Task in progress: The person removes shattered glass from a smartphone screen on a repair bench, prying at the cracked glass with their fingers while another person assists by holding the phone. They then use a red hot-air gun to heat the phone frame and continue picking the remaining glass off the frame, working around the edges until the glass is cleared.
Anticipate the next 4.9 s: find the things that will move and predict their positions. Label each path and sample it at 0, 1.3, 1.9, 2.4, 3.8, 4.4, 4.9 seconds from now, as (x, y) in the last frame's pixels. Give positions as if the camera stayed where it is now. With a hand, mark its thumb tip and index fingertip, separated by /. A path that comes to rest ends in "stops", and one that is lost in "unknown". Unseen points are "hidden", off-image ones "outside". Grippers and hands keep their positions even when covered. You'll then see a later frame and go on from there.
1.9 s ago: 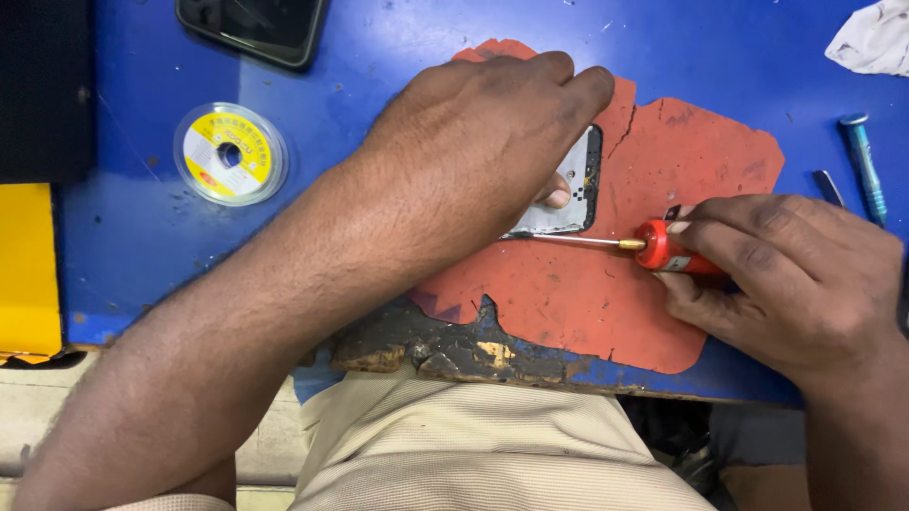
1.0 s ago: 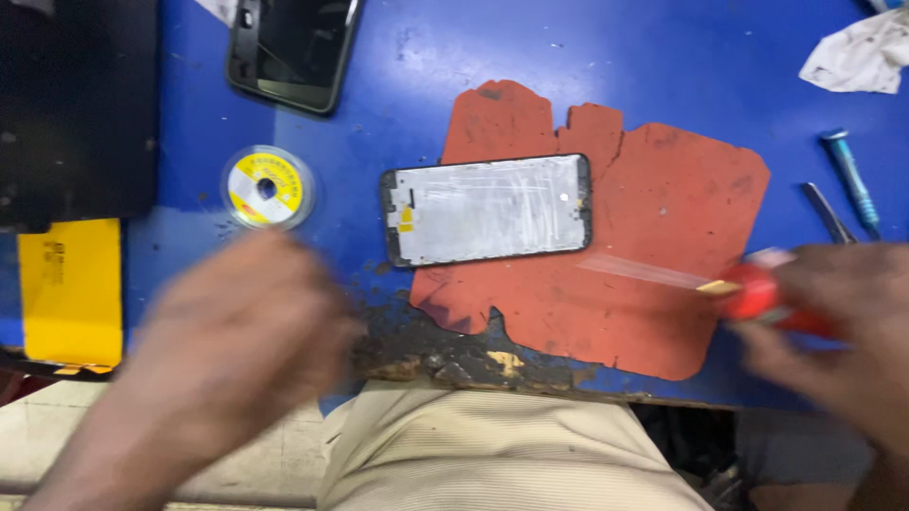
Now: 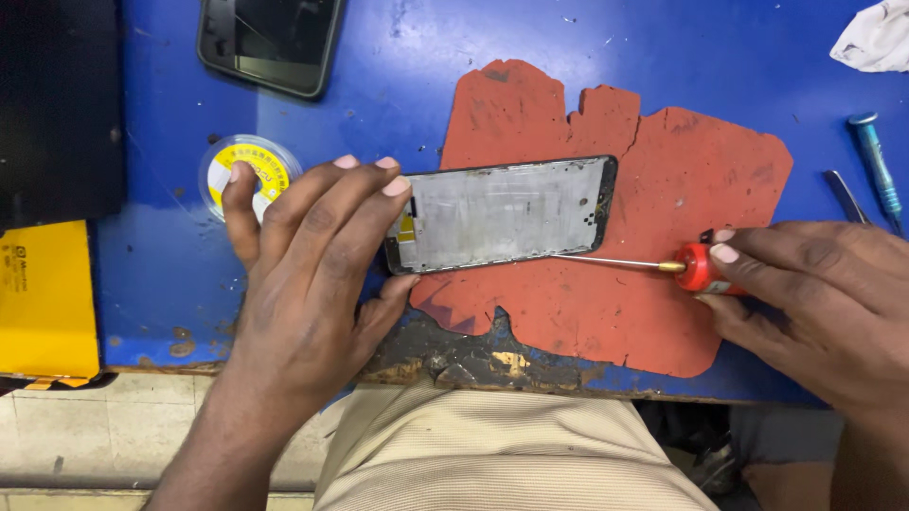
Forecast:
phone frame with silver plate: (501, 214) (507, 218) (510, 218) (516, 213) (512, 219) (531, 259) (565, 251)
red rotary tool with metal rod: (713, 270) (690, 265) (706, 267) (645, 264) (698, 231) (892, 211) hidden
left hand: (412, 277)/(402, 185) (415, 269)/(401, 202) (413, 268)/(402, 203) (432, 275)/(417, 198) (440, 290)/(413, 175) (433, 311)/(433, 200) (299, 259)/(321, 233)
right hand: (704, 286)/(726, 253) (692, 281)/(706, 251) (706, 282)/(718, 249) (659, 273)/(670, 251) (671, 247)/(715, 199) (854, 217)/outside unknown

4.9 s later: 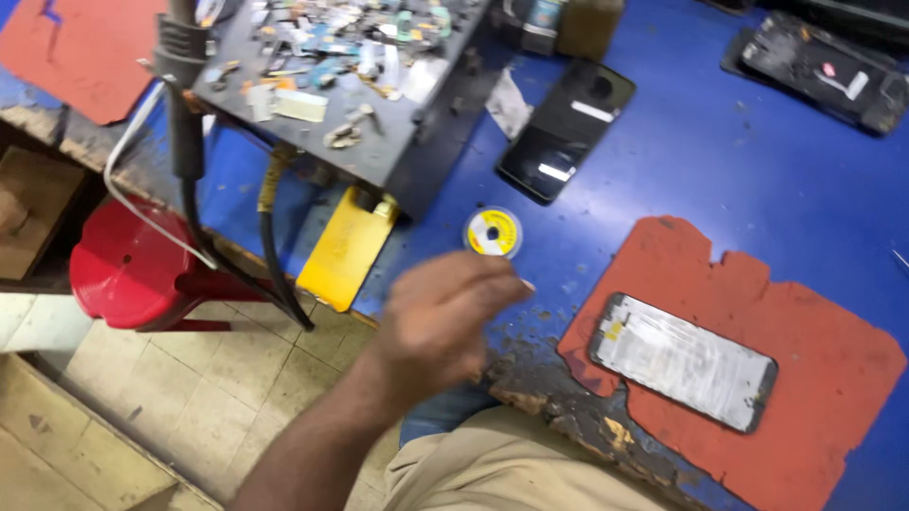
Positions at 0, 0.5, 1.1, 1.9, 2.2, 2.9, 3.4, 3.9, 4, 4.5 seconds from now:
phone frame with silver plate: (683, 362) (683, 362) (683, 362) (683, 362) (683, 362) (659, 359) (660, 363) (682, 361) stops
small silver blade: hidden hidden hidden hidden hidden (710, 379) (717, 376) (638, 383) (631, 372) (596, 319)
left hand: (486, 291)/(517, 277) (311, 88)/(315, 75) (369, 61)/(373, 40) unknown

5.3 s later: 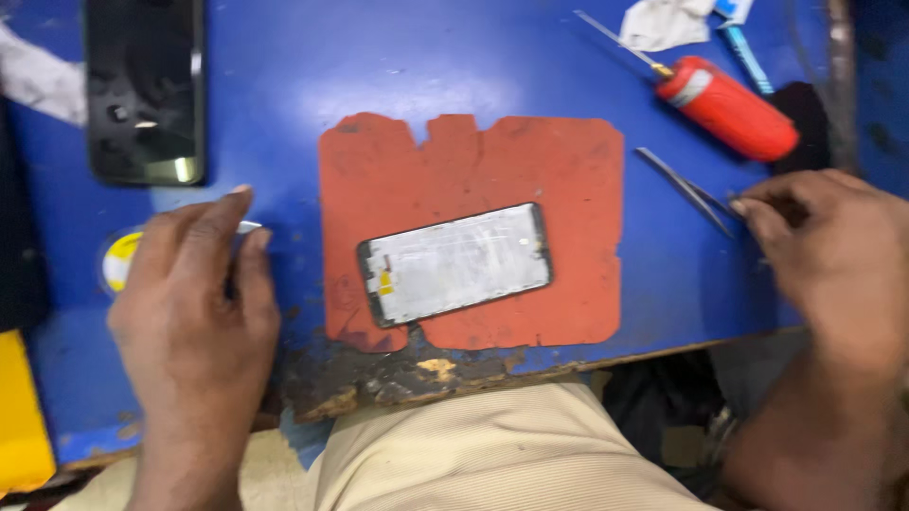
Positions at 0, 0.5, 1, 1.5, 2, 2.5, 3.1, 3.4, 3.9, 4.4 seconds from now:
phone frame with silver plate: (454, 264) (461, 263) (451, 266) (445, 274) (474, 261) stops
left hand: (261, 238)/(249, 197) (395, 323)/(361, 252) (417, 334)/(370, 256) (431, 339)/(409, 279) (431, 344)/(424, 288) (428, 347)/(423, 298) (427, 345)/(424, 297) (427, 346)/(424, 294) (432, 344)/(417, 287) (432, 344)/(417, 287)
right hand: (748, 217)/(762, 205) (765, 214)/(774, 220) (507, 256)/(490, 234) (445, 245)/(433, 225) (428, 251)/(425, 233) (432, 257)/(422, 242) stops

